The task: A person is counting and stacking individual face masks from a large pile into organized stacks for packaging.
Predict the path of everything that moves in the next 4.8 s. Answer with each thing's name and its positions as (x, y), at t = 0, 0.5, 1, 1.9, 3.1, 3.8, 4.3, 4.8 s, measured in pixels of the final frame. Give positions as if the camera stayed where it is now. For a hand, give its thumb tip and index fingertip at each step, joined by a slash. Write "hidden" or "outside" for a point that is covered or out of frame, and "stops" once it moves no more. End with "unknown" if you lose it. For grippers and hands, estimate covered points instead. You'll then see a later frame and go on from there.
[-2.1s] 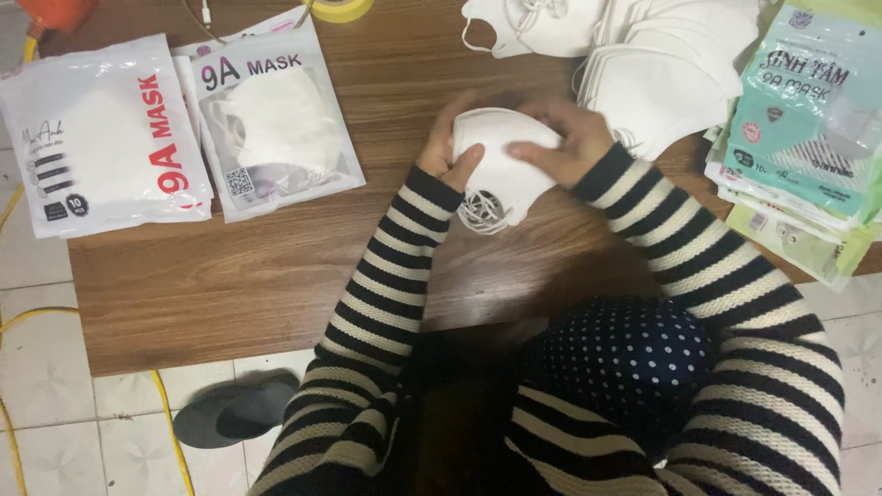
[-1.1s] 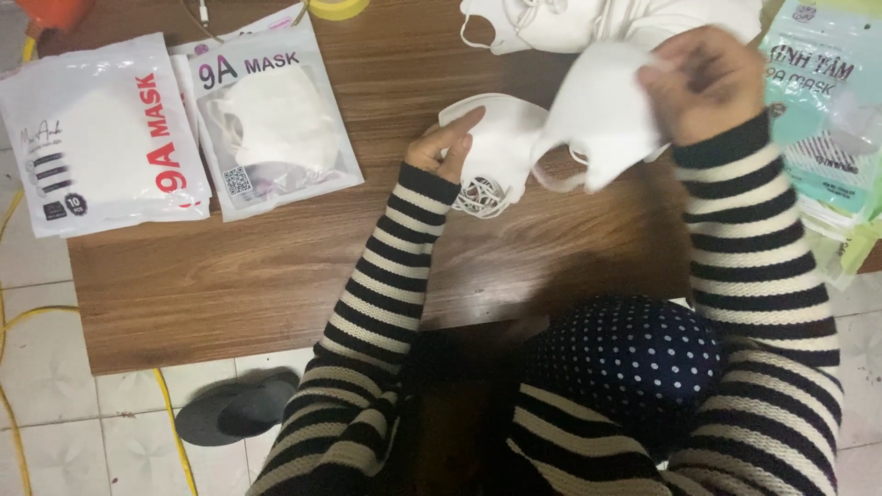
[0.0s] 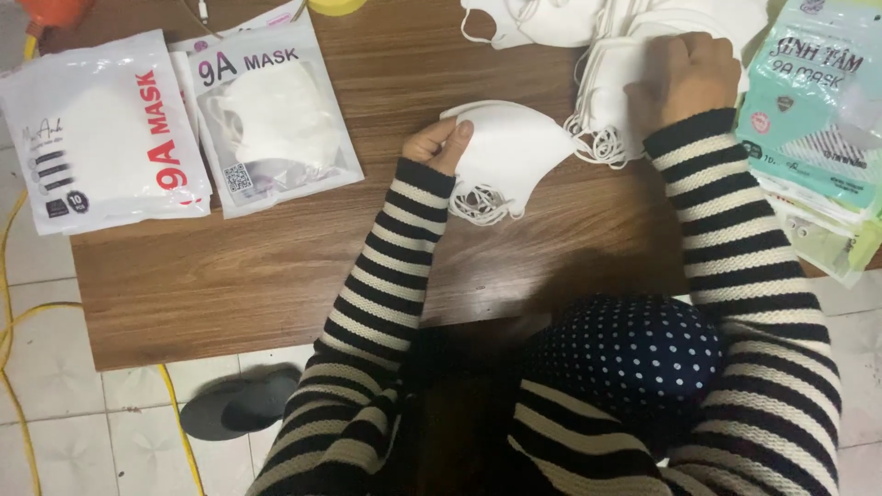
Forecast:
white face mask: (634, 91) (642, 90) (636, 95) (515, 167) hidden hidden hidden hidden
white face mask: hidden hidden hidden hidden (639, 94) (643, 94) (551, 162) (528, 158)
left hand: (470, 125)/(479, 141) (468, 121)/(476, 141) (467, 116)/(475, 135) (485, 128)/(496, 123) (486, 115)/(493, 113) (480, 118)/(488, 115) (481, 115)/(489, 111) (494, 120)/(504, 114)
right hand: (636, 85)/(670, 56) (684, 60)/(687, 82) (659, 69)/(686, 64) (507, 140)/(519, 129) (708, 67)/(696, 75) (653, 91)/(663, 87) (566, 132)/(571, 107) (544, 126)/(552, 120)

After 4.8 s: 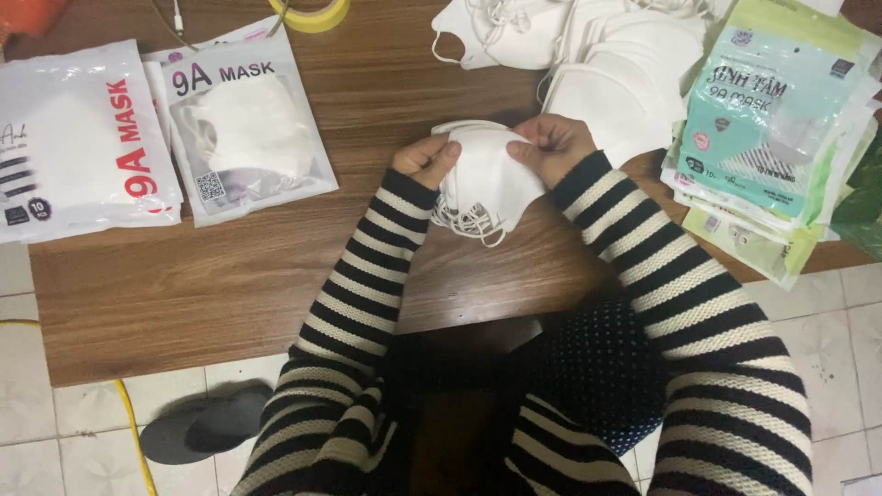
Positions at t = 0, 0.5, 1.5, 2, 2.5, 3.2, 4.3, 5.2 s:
stack of white face masks: (485, 174) (480, 174) (483, 169) (484, 171) (468, 154) (464, 158) (341, 140) (466, 158)
white face mask: hidden hidden hidden (591, 118) (589, 113) (546, 132) hidden hidden
left hand: (458, 141)/(468, 135) (448, 137)/(464, 136) (453, 141)/(463, 139) (451, 139)/(462, 137) (437, 132)/(441, 127) (446, 135)/(450, 128) (325, 115)/(343, 93) (426, 128)/(433, 119)
right hand: (505, 147)/(513, 141) (513, 144)/(517, 139) (528, 134)/(532, 125) (612, 115)/(633, 88) (610, 112)/(631, 76) (573, 117)/(574, 112) (462, 146)/(481, 108) (599, 133)/(622, 101)

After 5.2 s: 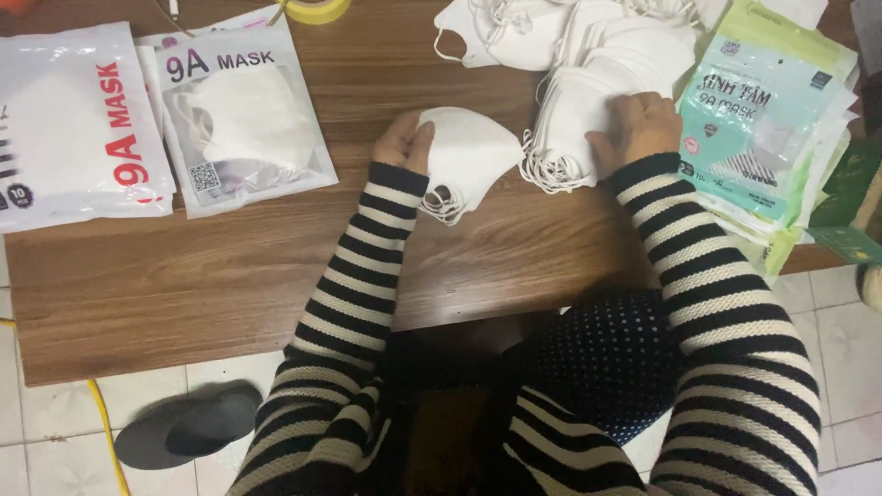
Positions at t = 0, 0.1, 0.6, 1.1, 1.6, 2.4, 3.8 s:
stack of white face masks: (466, 154) (465, 157) (459, 154) (489, 172) (480, 157) (469, 153) (489, 177)
white face mask: (584, 121) (583, 121) (551, 140) (494, 175) hidden hidden hidden
white face mask: hidden hidden hidden hidden hidden (588, 130) (494, 180)
left hand: (429, 123)/(434, 115) (425, 121)/(428, 110) (434, 123)/(439, 115) (463, 143)/(469, 125) (444, 129)/(449, 119) (432, 124)/(435, 114) (473, 148)/(477, 138)
right hand: (592, 135)/(615, 104) (589, 137)/(611, 109) (556, 132)/(572, 119) (499, 161)/(511, 156) (566, 117)/(580, 104) (609, 115)/(619, 106) (499, 153)/(516, 125)

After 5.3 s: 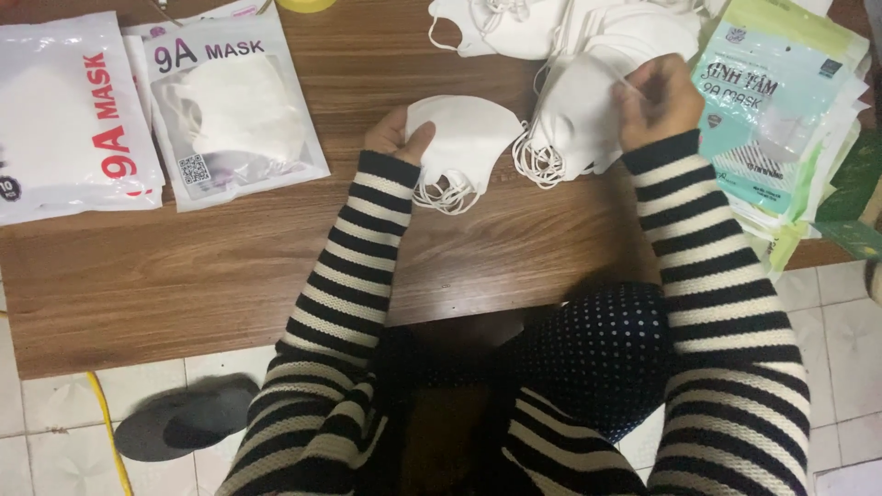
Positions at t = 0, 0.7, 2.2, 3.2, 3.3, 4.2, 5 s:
stack of white face masks: (462, 143) (482, 170) (470, 153) (484, 172) (485, 169) (471, 148) (480, 163)
white face mask: (584, 110) (489, 173) hidden hidden hidden hidden hidden
white face mask: hidden hidden (582, 118) (492, 172) hidden hidden hidden
white face mask: hidden hidden hidden hidden hidden (588, 110) (503, 164)
left hand: (433, 123)/(432, 106) (459, 144)/(470, 132) (440, 129)/(443, 113) (463, 148)/(470, 126) (458, 145)/(467, 126) (432, 125)/(436, 109) (453, 131)/(457, 118)
right hand: (623, 81)/(633, 87) (495, 143)/(507, 136) (605, 96)/(608, 82) (504, 146)/(515, 136) (536, 124)/(542, 121) (594, 119)/(611, 90) (513, 144)/(524, 135)

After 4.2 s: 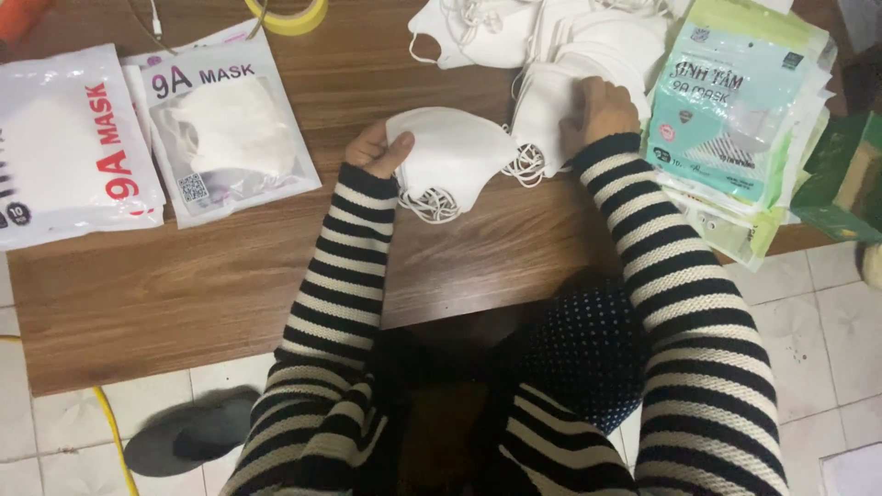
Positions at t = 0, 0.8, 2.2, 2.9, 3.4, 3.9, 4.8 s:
stack of white face masks: (449, 154) (460, 168) (467, 165) (460, 151) (455, 158) (467, 161) (462, 156)
white face mask: (562, 113) (481, 168) hidden hidden hidden hidden hidden
white face mask: hidden hidden hidden (560, 121) (498, 159) hidden hidden
left hand: (411, 134)/(415, 119) (431, 139)/(435, 126) (454, 160)/(425, 95) (436, 148)/(437, 116) (440, 138)/(446, 117) (438, 135)/(441, 161) (431, 129)/(442, 130)
right hand: (568, 121)/(582, 93) (489, 148)/(499, 139) (489, 154)/(496, 139) (574, 111)/(582, 99) (515, 135)/(525, 128) (508, 124)/(516, 124) (569, 110)/(584, 88)

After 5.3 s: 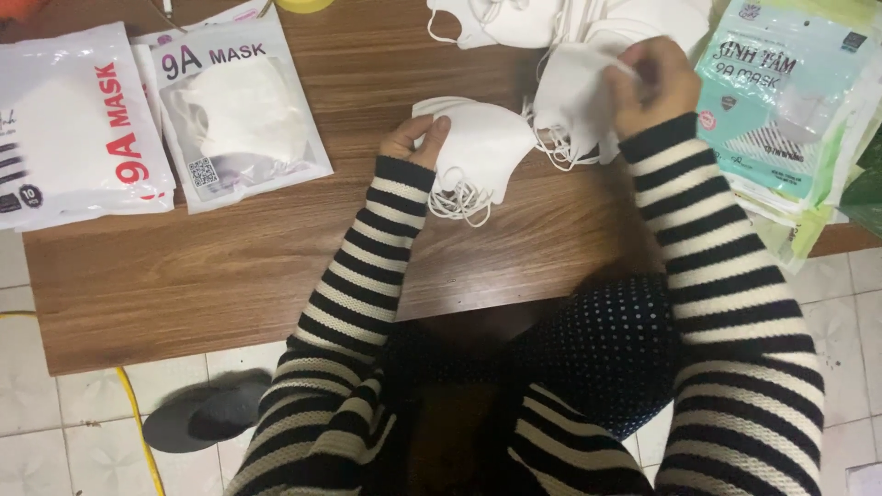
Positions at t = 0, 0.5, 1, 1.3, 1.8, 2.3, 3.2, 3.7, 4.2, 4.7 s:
stack of white face masks: (477, 149) (481, 160) (490, 164) (494, 159) (489, 154) (478, 157) (492, 160) (485, 157) (476, 139) (486, 155)
white face mask: (579, 96) (511, 162) (496, 170) hidden hidden hidden hidden hidden hidden hidden
white face mask: hidden hidden hidden hidden (586, 100) (516, 157) hidden hidden hidden hidden
left hand: (449, 119)/(453, 120) (458, 128)/(470, 138) (464, 133)/(473, 126) (460, 130)/(472, 132) (456, 126)/(467, 134) (455, 127)/(454, 152) (463, 132)/(471, 128) (459, 130)/(464, 124) (431, 111)/(443, 101) (447, 118)/(457, 112)
right hand: (614, 66)/(625, 69) (523, 128)/(534, 128) (513, 132)/(520, 126) (544, 106)/(552, 107) (612, 92)/(620, 70) (532, 128)/(541, 125) (559, 90)/(572, 84) (613, 91)/(623, 62) (642, 69)/(634, 78) (604, 90)/(619, 69)

